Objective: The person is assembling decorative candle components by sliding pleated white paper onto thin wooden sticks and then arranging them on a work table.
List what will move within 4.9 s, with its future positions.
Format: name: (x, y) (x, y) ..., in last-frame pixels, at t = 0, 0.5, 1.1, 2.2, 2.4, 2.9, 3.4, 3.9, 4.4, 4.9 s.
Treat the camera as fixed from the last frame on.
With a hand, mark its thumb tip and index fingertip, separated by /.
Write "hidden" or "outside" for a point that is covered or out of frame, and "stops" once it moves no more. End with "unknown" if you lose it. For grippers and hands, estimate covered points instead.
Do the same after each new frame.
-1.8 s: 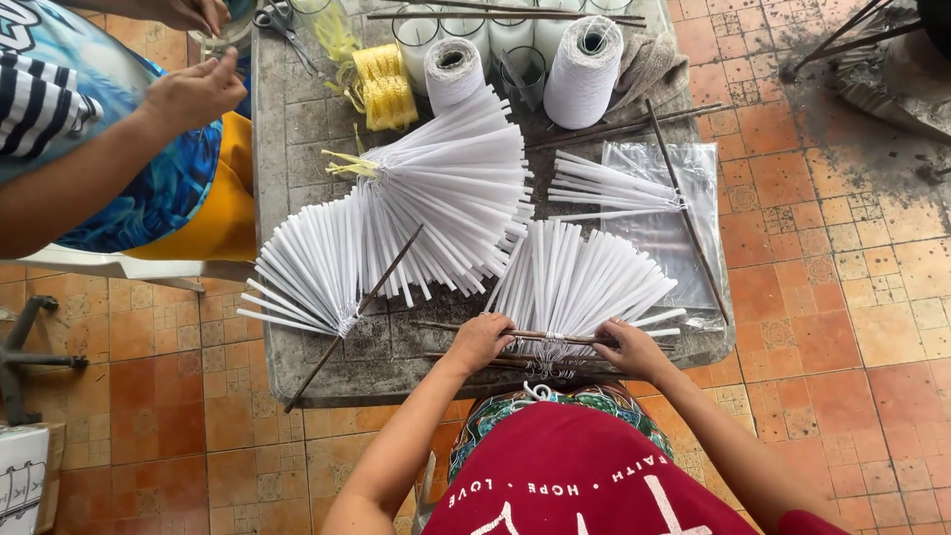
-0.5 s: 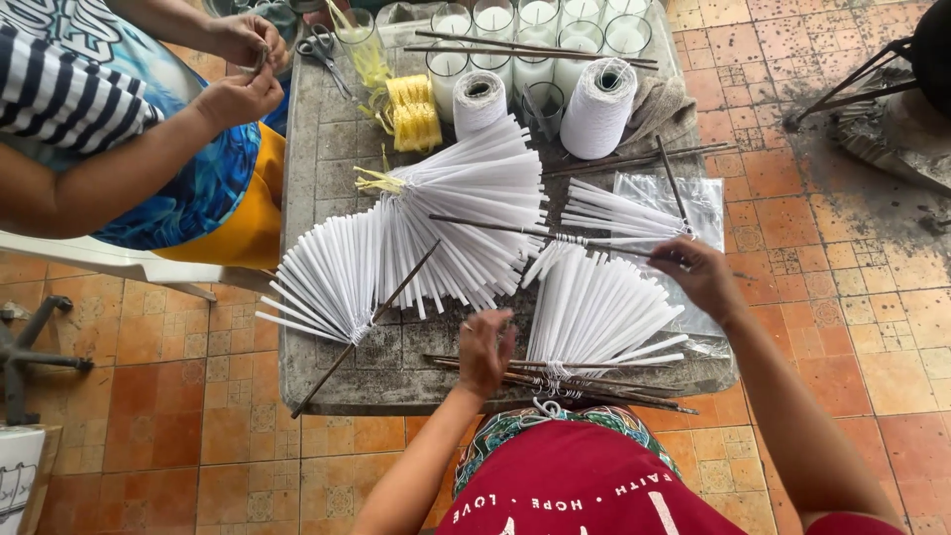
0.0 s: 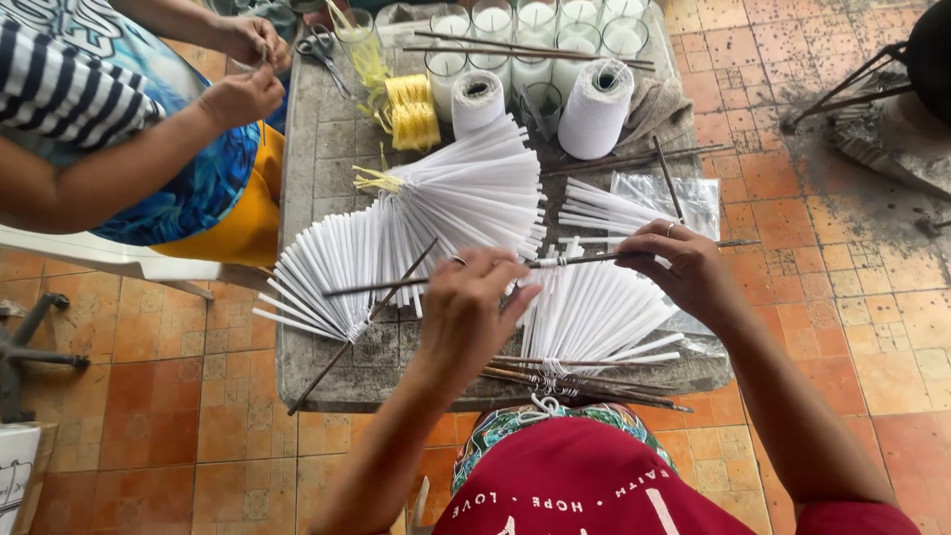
wooden stick with white candles: (542, 265) (524, 274) (511, 283) (463, 289) (459, 286) (519, 278) (550, 248) (526, 258) (562, 307) (517, 333)
wooden stick with white candles: hidden (550, 366) (588, 343) (608, 214) (620, 225) (569, 222) (647, 289) (640, 267) stops
wooden stick with white candles: hidden hidden hidden hidden hidden hidden hidden (571, 385) (609, 325) (639, 214)
left hand: (542, 295)/(532, 274) (497, 298)/(494, 295) (473, 319)/(465, 309) (456, 295)/(426, 307) (460, 288)/(430, 298) (505, 289)/(501, 299) (517, 292)/(517, 287) (489, 305)/(484, 300) (487, 341)/(479, 330) (444, 363)/(434, 351)
right hand: (621, 262)/(613, 250) (572, 362)/(575, 355) (591, 348)/(599, 345) (718, 200)/(717, 192) (716, 208)/(714, 197) (662, 243)/(653, 234) (692, 311)/(685, 301) (580, 378)/(586, 363) (598, 329)/(597, 327) (668, 240)/(670, 229)

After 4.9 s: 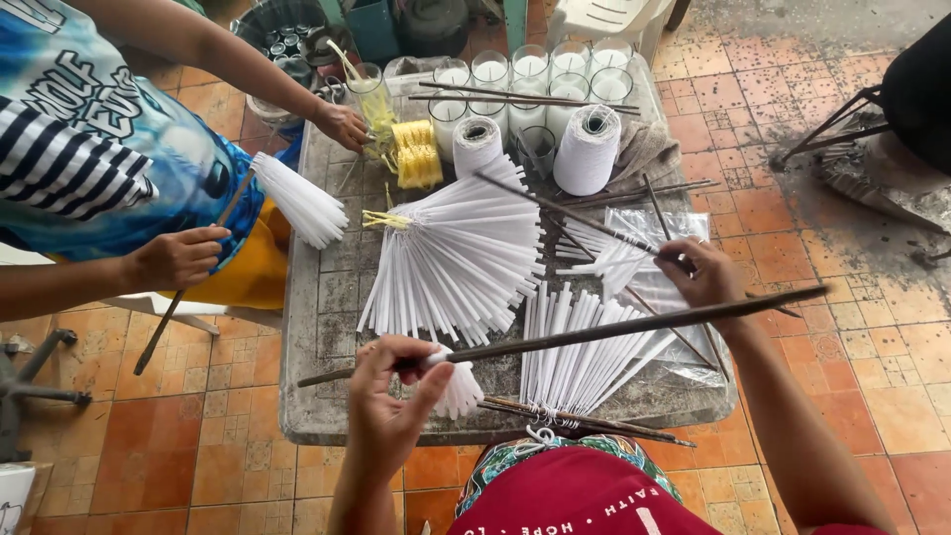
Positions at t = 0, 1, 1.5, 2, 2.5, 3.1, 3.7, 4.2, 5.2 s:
wooden stick with white candles: (513, 348) (459, 332) (463, 330) (500, 324) (564, 286) (549, 259) (569, 269) (510, 278) (532, 242)
wooden stick with white candles: (632, 242) (652, 239) (642, 258) (615, 251) (673, 281) (708, 231) (514, 380) stops
wooden stick with a few white candles: (681, 270) (681, 270) (681, 270) (681, 270) (681, 270) (681, 270) (674, 282) (644, 225) (571, 289)
left hand: (445, 375)/(436, 364) (436, 348)/(417, 357) (454, 340)/(434, 342) (480, 340)/(471, 342) (540, 348)/(538, 321) (521, 331)/(511, 306) (541, 336)/(543, 314) (524, 333)/(528, 318) (562, 297)/(563, 279)
right hand: (659, 265)/(660, 255) (680, 249)/(679, 238) (665, 266)/(656, 250) (654, 264)/(650, 258) (675, 350)/(673, 339) (643, 293)/(649, 288) (672, 283)/(679, 285) (630, 235)/(640, 229) (590, 304)/(582, 287)

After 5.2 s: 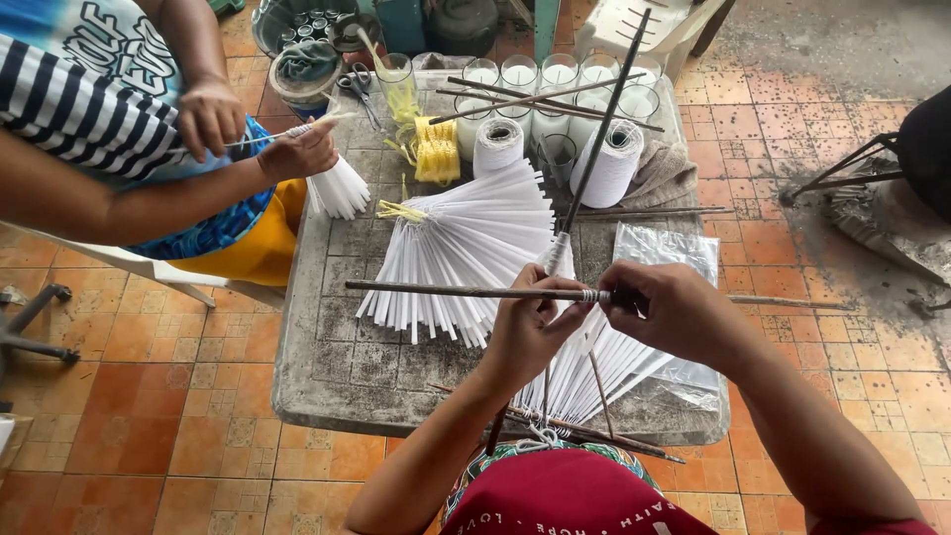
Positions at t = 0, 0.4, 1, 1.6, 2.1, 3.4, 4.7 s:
wooden stick with white candles: (562, 245) (552, 243) (561, 242) (554, 242) (567, 255) (495, 350) (404, 324)
wooden stick with a few white candles: (594, 296) (592, 294) (578, 306) (581, 299) (587, 291) (648, 262) (570, 344)
left hand: (586, 303)/(589, 285) (569, 319)/(566, 302) (584, 324)/(573, 300) (561, 322)/(553, 308) (571, 319)/(562, 324) (470, 372)/(475, 367) (331, 356)/(324, 335)
right hand: (611, 312)/(605, 295) (618, 309)/(609, 294) (594, 320)/(579, 303) (610, 310)/(600, 296) (615, 303)/(606, 288) (673, 219)/(668, 199) (586, 333)/(557, 327)

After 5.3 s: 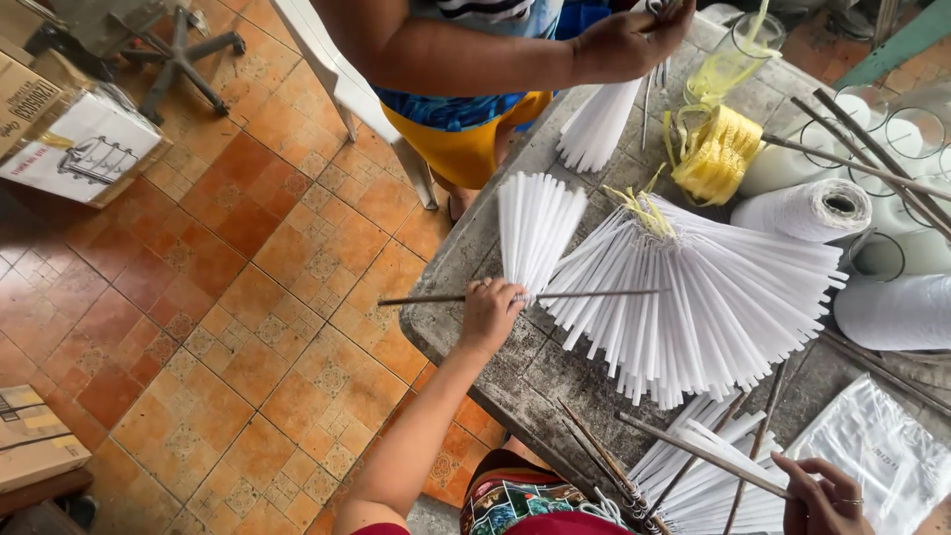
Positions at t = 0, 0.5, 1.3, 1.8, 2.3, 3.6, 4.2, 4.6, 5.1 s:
wooden stick with white candles: (523, 296) (521, 332) stops
wooden stick with white candles: (753, 453) (753, 453) (753, 453) (753, 453) (753, 453) (740, 458) outside outside hidden
wooden stick with white candles: (698, 453) (698, 453) (698, 453) (698, 453) (698, 453) (743, 453) outside outside hidden
wooden stick with a few white candles: (750, 479) (768, 479) outside outside (814, 498) (835, 503) stops
left hand: (525, 305)/(524, 292) (511, 348)/(516, 341) (772, 122)/(750, 121) (695, 45)/(696, 58) outside (733, 520)/(730, 503) outside outside outside/(848, 504)
right hand: (793, 492)/(774, 465) (824, 493)/(812, 478) outside outside (796, 522)/(810, 516) (728, 505)/(718, 498) outside outside outside

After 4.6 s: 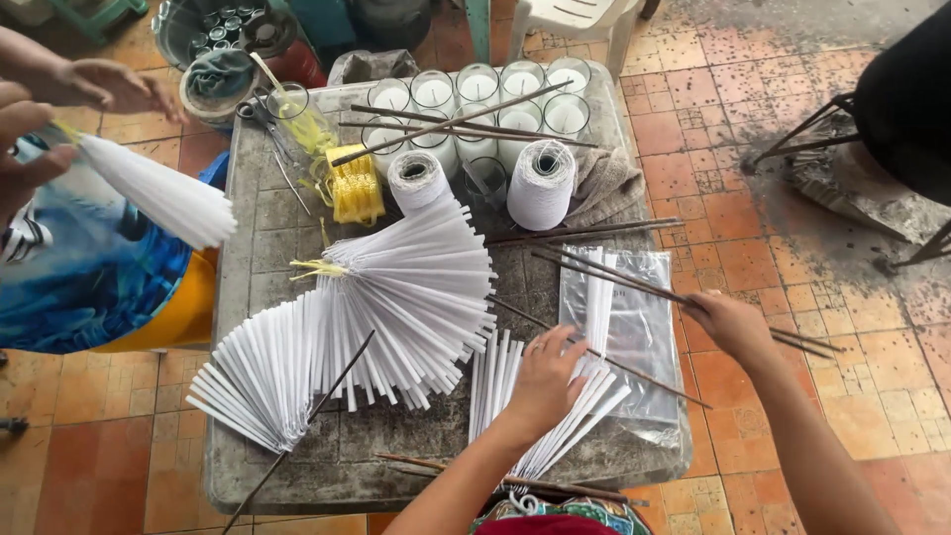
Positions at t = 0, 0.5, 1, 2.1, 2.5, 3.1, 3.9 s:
bunch of bare wooden sticks: (585, 233) (582, 233) (640, 253) (426, 445) (461, 406) (604, 282) (601, 289)
left hand: (585, 381)/(589, 345) (549, 402)/(542, 374) (541, 415)/(537, 393) (433, 460)/(419, 475) (473, 439)/(448, 405) (541, 431)/(533, 402) (456, 487)/(456, 464)
right hand: (682, 312)/(682, 306) (610, 234)/(600, 213) (667, 254)/(672, 254) (440, 469)/(447, 445) (536, 411)/(543, 396) (618, 296)/(631, 298) (587, 391)/(589, 384)

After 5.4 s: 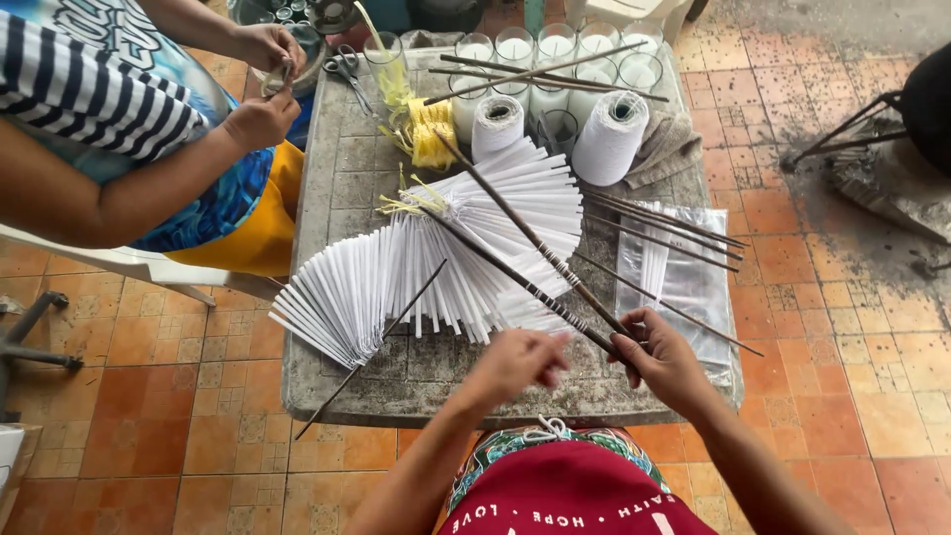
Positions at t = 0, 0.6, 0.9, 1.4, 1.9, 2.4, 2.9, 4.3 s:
wooden stick with white candles: (542, 297) (503, 255) (455, 281) (450, 298) (433, 299) (452, 304) (592, 317) (511, 374)
wooden stick with white candles: (553, 260) (653, 215) (709, 211) (649, 234) (641, 244) (607, 270) (558, 318) (705, 277)
left hand: (571, 332)/(569, 368) (491, 285)/(505, 296) (457, 288)/(440, 286) (462, 300)/(434, 309) (454, 297)/(427, 308) (494, 301)/(458, 312) (587, 329)/(578, 350) (530, 358)/(516, 357)
right hand: (616, 340)/(615, 329) (706, 268)/(707, 258) (771, 237)/(775, 233) (735, 243)/(737, 235) (733, 243)/(732, 233) (704, 252)/(701, 243) (651, 321)/(649, 308) (730, 303)/(736, 290)

